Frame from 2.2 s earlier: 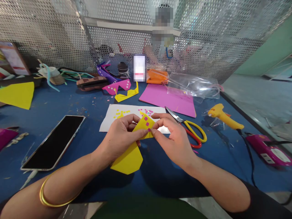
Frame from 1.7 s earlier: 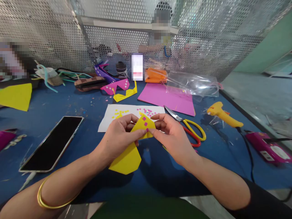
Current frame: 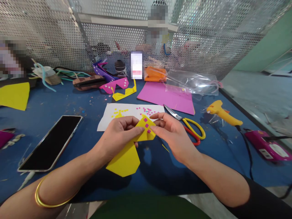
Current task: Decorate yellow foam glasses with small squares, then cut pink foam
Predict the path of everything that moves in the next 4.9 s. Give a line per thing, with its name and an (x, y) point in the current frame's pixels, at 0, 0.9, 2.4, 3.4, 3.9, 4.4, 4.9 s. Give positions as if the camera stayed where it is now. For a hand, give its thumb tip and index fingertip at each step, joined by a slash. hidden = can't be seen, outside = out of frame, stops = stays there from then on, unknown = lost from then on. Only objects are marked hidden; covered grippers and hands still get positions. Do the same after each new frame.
yellow foam glasses with pink squares: (133, 144) (132, 147) (143, 101) (135, 100) (139, 103) (143, 112) (132, 117)
yellow hot glue gun: (223, 113) (223, 113) (223, 113) (216, 109) (217, 109) (199, 117) (163, 134)
left hand: (147, 128)/(144, 131) (149, 131)/(145, 135) (124, 109)/(123, 106) (119, 105)/(116, 103) (122, 107)/(120, 106) (127, 110)/(126, 112) (131, 115)/(130, 117)
right hand: (150, 126)/(151, 119) (158, 115)/(157, 116) (163, 110)/(165, 105) (218, 113)/(220, 112) (218, 113)/(220, 109) unknown

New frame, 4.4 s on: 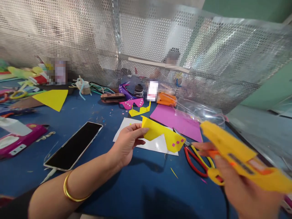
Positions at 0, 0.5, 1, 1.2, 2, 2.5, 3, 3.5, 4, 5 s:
yellow foam glasses with pink squares: (162, 132) (153, 134) (153, 135) (153, 136) (153, 136) (153, 136) (153, 136) (152, 136) (154, 136) (156, 138)
yellow hot glue gun: (210, 146) (177, 154) (177, 155) (177, 156) (178, 157) (178, 157) (178, 156) (177, 157) (178, 155) (185, 162)
left hand: (150, 128)/(147, 128) (153, 132)/(150, 134) (153, 133)/(150, 135) (154, 133)/(150, 136) (153, 133)/(151, 136) (154, 133)/(151, 135) (154, 133)/(150, 135) (154, 132)/(151, 135) (154, 133)/(150, 136) (155, 135)/(151, 137)

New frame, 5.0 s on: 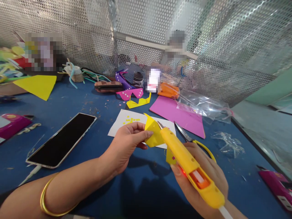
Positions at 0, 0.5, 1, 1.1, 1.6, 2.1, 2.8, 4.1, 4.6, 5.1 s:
yellow foam glasses with pink squares: (156, 134) (163, 136) (161, 127) (160, 124) (149, 110) (147, 107) (148, 111) (158, 130) (155, 134) (157, 136)
yellow hot glue gun: (192, 167) (223, 147) (241, 136) (241, 136) (230, 137) (231, 138) (237, 147) stops
left hand: (155, 131)/(150, 133) (154, 129)/(149, 130) (148, 121)/(144, 120) (147, 119)/(142, 118) (134, 108)/(131, 106) (129, 106)/(127, 103) (132, 108)/(128, 107) (147, 123)/(144, 123) (152, 128)/(146, 124) (153, 135)/(154, 133)

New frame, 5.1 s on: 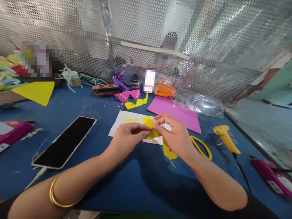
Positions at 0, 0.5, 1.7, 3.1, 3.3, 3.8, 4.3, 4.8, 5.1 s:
yellow foam glasses with pink squares: (154, 133) (153, 136) (155, 133) (156, 140) (156, 140) (157, 141) (158, 141) (158, 143) (157, 144)
left hand: (151, 132)/(152, 131) (151, 132)/(152, 134) (152, 132)/(152, 132) (153, 129)/(151, 121) (153, 129)/(151, 122) (154, 129)/(152, 121) (153, 127)/(149, 122) (154, 127)/(149, 123) (153, 127)/(148, 124)
right hand: (156, 125)/(156, 129) (153, 128)/(155, 133) (157, 125)/(157, 129) (155, 126)/(156, 129) (156, 126)/(157, 129) (155, 127)/(157, 128) (155, 127)/(156, 123) (155, 130)/(154, 125) (154, 130)/(154, 125)

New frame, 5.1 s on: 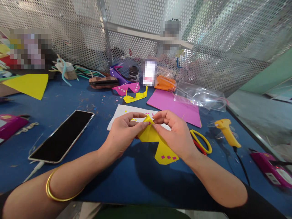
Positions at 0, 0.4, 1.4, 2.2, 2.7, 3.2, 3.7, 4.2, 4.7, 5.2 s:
yellow foam glasses with pink squares: (157, 137) (157, 137) (159, 135) (163, 123) (161, 120) (162, 121) stops
yellow hot glue gun: (227, 132) (227, 132) (227, 132) (227, 130) (224, 127) (243, 131) (179, 149) stops
small pink foam square: (150, 123) (150, 122) (151, 121) (145, 112) (143, 111) (144, 112) (147, 114) stops
left hand: (153, 121)/(147, 118) (153, 121)/(147, 117) (153, 124)/(150, 126) (145, 121)/(146, 120) (145, 120)/(144, 118) (147, 121)/(147, 121) (149, 125)/(151, 125) stops
right hand: (154, 124)/(153, 119) (154, 125)/(153, 119) (155, 122)/(156, 118) (224, 118)/(227, 125) (222, 133)/(225, 136) (217, 132)/(213, 126) (171, 151)/(169, 144) (171, 152)/(170, 144) stops

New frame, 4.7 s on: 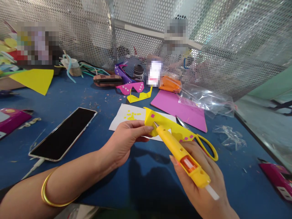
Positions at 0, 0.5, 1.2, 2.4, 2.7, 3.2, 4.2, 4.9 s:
yellow foam glasses with pink squares: (169, 125) (169, 125) (169, 126) (169, 126) (169, 125) (170, 126) (164, 125) (163, 122)
yellow hot glue gun: (182, 154) (183, 154) (183, 154) (185, 154) (183, 155) (185, 154) (208, 168) (243, 131)
small pink foam square: (152, 116) (152, 116) (153, 116) (152, 116) (152, 116) (153, 117) (152, 117) (146, 110)
left hand: (155, 128)/(155, 129) (155, 128)/(156, 130) (155, 127)/(156, 129) (155, 127)/(155, 129) (157, 126)/(155, 128) (157, 128)/(156, 130) (155, 127)/(156, 128) (149, 121)/(146, 119)
right hand: (176, 157)/(175, 150) (177, 156)/(177, 150) (176, 157)/(177, 151) (176, 156)/(177, 151) (175, 157)/(177, 153) (176, 156)/(178, 152) (184, 161)/(186, 155) (228, 138)/(230, 136)

